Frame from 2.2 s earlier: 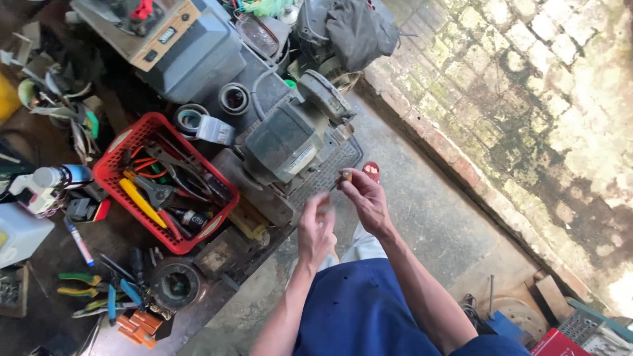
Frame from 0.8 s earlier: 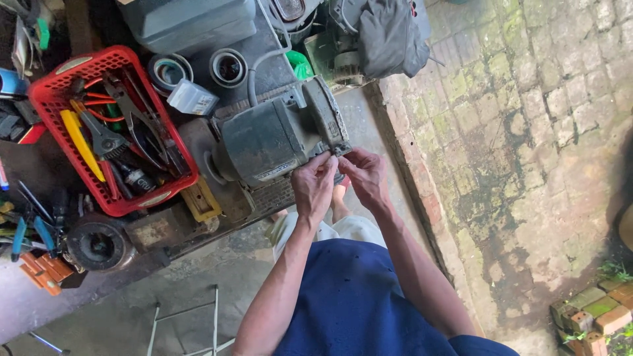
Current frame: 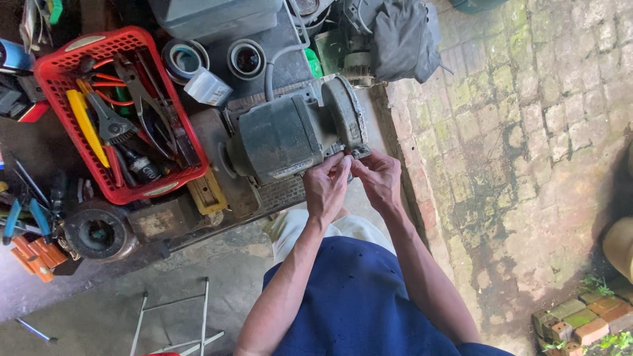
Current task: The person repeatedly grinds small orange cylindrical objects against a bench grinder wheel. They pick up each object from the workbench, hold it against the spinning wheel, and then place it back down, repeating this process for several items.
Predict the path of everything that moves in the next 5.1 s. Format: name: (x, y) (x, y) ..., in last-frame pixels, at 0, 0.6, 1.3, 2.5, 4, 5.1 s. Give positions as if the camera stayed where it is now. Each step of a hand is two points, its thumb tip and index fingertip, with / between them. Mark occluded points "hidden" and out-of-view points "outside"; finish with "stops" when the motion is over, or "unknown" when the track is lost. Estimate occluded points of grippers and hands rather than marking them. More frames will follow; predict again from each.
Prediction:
orange cylindrical battery cell: (351, 159) (347, 155) (351, 162) (350, 156) (357, 171) (350, 161)
right hand: (341, 159)/(343, 158) (341, 158)/(346, 156) (343, 163)/(352, 159) (344, 155)/(354, 149) (343, 176)/(356, 162) (343, 158)/(349, 170)

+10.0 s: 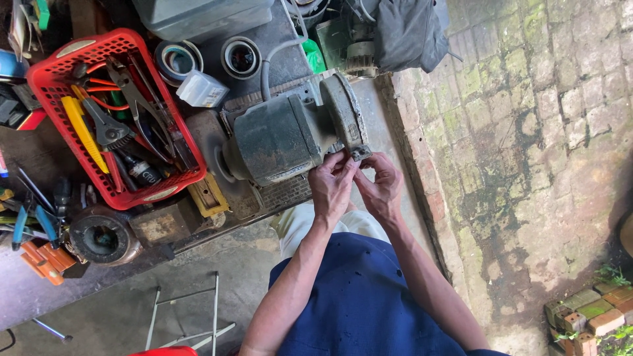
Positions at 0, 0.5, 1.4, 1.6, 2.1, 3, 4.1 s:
orange cylindrical battery cell: (353, 160) (353, 160) (352, 165) (353, 163) (353, 161) (352, 161) (316, 208)
left hand: (359, 157)/(354, 152) (360, 156)/(357, 153) (362, 168)/(352, 156) (361, 164)/(350, 153) (361, 157)/(357, 154) (359, 157)/(355, 154) (317, 216)/(316, 214)
right hand: (348, 164)/(354, 161) (352, 163)/(356, 159) (347, 170)/(349, 164) (351, 168)/(353, 163) (347, 163)/(353, 161) (346, 162)/(351, 162) (325, 231)/(328, 214)

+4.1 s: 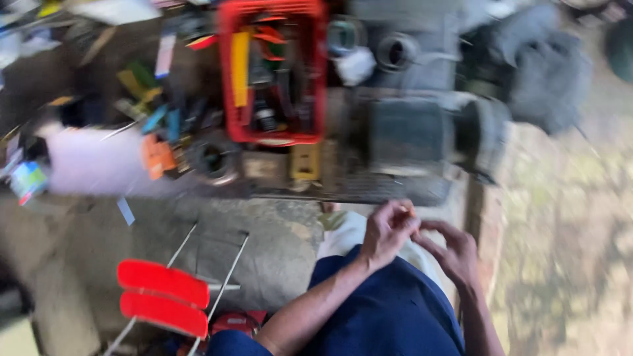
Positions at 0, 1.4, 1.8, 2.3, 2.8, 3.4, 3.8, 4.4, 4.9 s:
orange cylindrical battery cell: (408, 213) (146, 156) stops
orange cylindrical battery cell: hidden (131, 168) (287, 229) (454, 207) (435, 210) (452, 194) (470, 181) stops
left hand: (418, 218)/(416, 216) (135, 171)/(132, 168) (290, 232)/(286, 223) (461, 212)/(451, 206) (442, 216)/(441, 201) (461, 198)/(453, 191) (481, 186)/(472, 181) (483, 184)/(475, 181) (481, 180)/(476, 180)
right hand: (410, 237)/(418, 223) (344, 249)/(349, 242) (335, 241)/(336, 228) (447, 215)/(452, 205) (418, 214)/(427, 201) (441, 200)/(449, 192) (467, 186)/(470, 183) stops

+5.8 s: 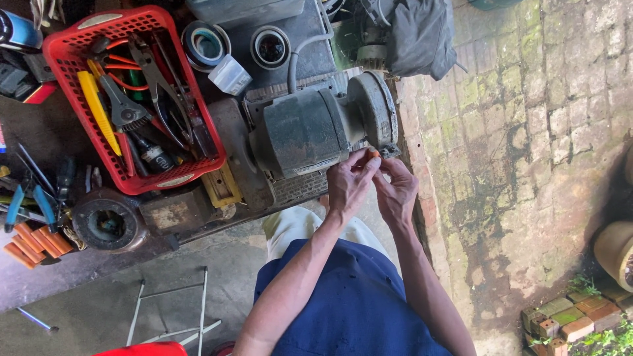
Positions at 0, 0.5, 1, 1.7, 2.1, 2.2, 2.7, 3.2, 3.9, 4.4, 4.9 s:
orange cylindrical battery cell: (374, 155) (373, 153) (372, 152) (366, 185) (315, 202) (291, 200) (264, 191) (259, 195) (296, 221) (346, 207) (386, 163)
left hand: (378, 160)/(373, 151) (382, 155)/(378, 150) (380, 155)/(377, 153) (372, 188)/(370, 175) (321, 205)/(321, 197) (296, 205)/(296, 199) (272, 193)/(265, 187) (269, 196)/(263, 191) (303, 223)/(294, 216) (333, 205)/(339, 199) (381, 178)/(382, 162)
right hand: (369, 164)/(371, 159) (374, 161)/(374, 157) (370, 161)/(373, 157) (355, 189)/(360, 173) (312, 212)/(314, 201) (289, 212)/(291, 205) (265, 195)/(262, 189) (262, 200)/(255, 194) (296, 226)/(287, 211) (344, 217)/(350, 197) (380, 165)/(386, 155)

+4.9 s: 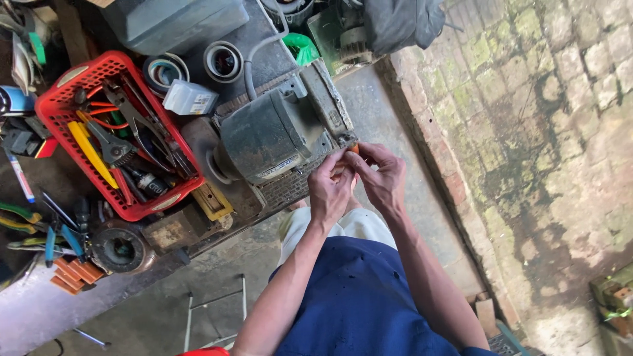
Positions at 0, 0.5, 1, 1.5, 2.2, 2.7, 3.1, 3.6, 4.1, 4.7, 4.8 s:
orange cylindrical battery cell: (353, 150) (337, 150) (335, 145) (333, 146) (339, 148) (337, 144) (336, 143) (336, 145) (343, 157) (339, 147) (338, 147)
right hand: (346, 154)/(351, 143) (336, 147)/(340, 150) (334, 145)/(337, 151) (334, 146)/(340, 150) (336, 150)/(345, 148) (330, 145)/(342, 143) (332, 144)/(344, 142) (334, 144)/(346, 138) (332, 166)/(340, 151) (335, 149)/(348, 151) (335, 146)/(349, 149)

